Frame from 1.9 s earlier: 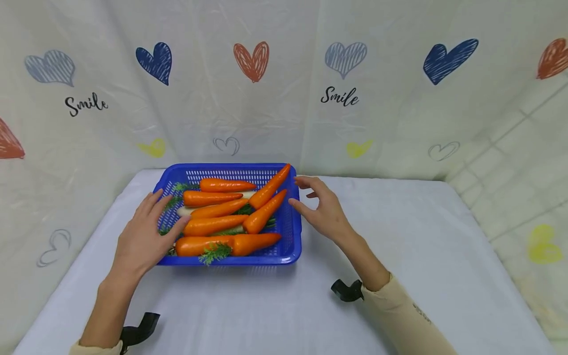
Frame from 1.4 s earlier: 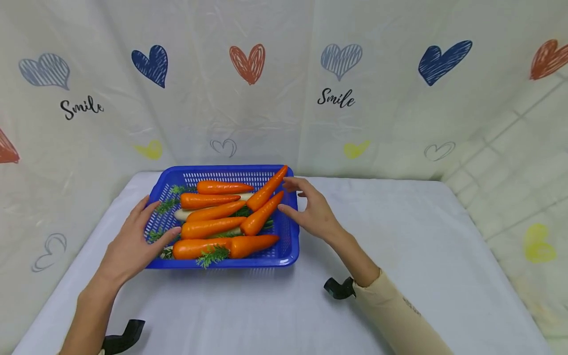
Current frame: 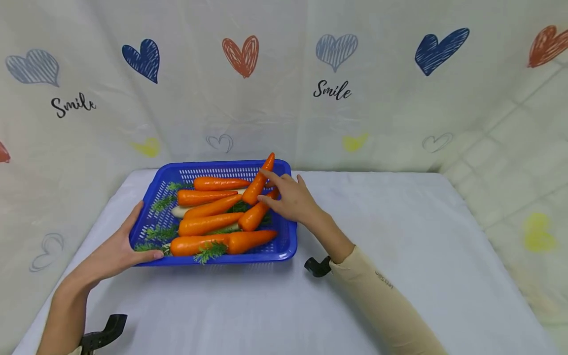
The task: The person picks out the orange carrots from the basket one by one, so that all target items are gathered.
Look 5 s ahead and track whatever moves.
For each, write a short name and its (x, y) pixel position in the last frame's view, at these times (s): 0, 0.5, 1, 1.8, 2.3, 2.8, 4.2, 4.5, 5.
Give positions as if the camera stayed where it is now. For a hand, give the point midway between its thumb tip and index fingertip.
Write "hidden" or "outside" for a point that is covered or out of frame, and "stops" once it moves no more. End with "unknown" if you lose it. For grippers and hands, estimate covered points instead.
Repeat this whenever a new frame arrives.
orange carrot with green leaves: (259, 180) (260, 179) (264, 171) (283, 164) (298, 167) (306, 169) (310, 189) (313, 192) (310, 197)
right hand: (267, 184) (258, 189) (262, 181) (282, 169) (298, 172) (308, 176) (315, 197) (316, 200) (314, 203)

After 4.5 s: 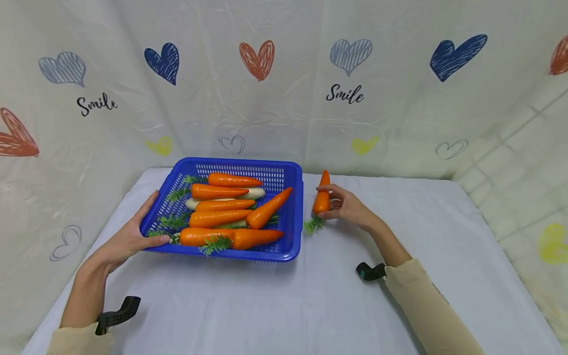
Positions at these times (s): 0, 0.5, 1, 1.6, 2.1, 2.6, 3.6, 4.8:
orange carrot with green leaves: (323, 194) (319, 200) (315, 201) stops
right hand: (326, 203) (323, 206) (326, 208) (329, 209) (331, 206) (331, 191) (311, 188) (284, 195)

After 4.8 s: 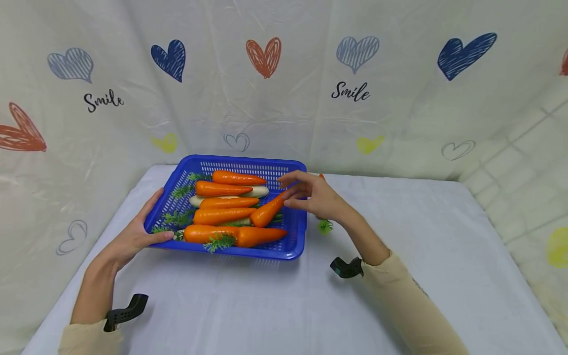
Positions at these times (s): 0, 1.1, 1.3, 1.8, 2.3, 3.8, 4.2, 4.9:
orange carrot with green leaves: (271, 209) (272, 209) (271, 209) (271, 212) (272, 207) (297, 168) (307, 168) (322, 171)
right hand: (289, 193) (278, 205) (278, 208) (278, 214) (275, 210) (307, 172) (318, 166) (332, 169)

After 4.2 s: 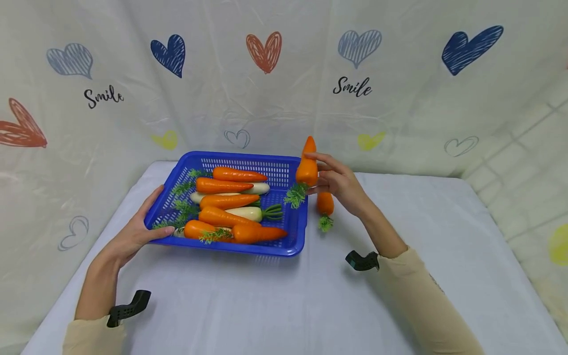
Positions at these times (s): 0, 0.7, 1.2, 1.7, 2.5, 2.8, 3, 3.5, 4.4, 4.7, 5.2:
orange carrot with green leaves: (308, 165) (324, 166) (331, 171) (337, 174) (339, 182) (339, 186) (338, 190) stops
right hand: (318, 163) (333, 166) (343, 172) (347, 180) (352, 187) (351, 189) stops

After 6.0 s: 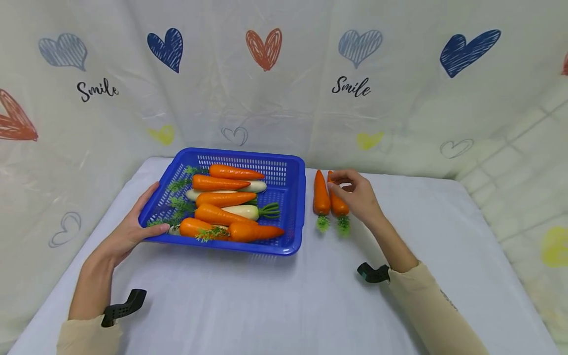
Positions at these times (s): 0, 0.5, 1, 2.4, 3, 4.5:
right hand: (337, 181) (323, 184) (304, 195) (265, 215) (253, 229) (254, 228)

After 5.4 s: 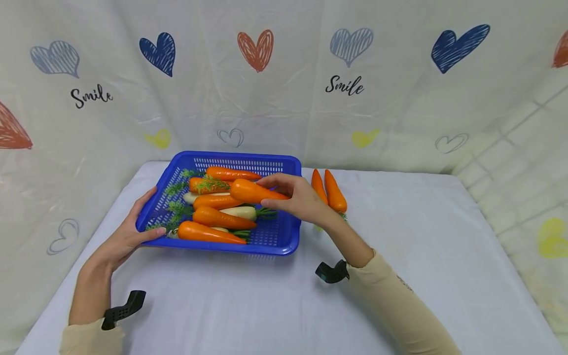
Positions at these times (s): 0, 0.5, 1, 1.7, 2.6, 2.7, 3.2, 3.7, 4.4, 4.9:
orange carrot with green leaves: (257, 194) (269, 187) (280, 182) (304, 185) (331, 178) (335, 178) (344, 183) (351, 185) (353, 190) (353, 192)
right hand: (266, 195) (284, 190) (299, 187) (322, 170) (348, 154) (351, 153) (357, 159) (361, 164) (360, 171) (363, 175)

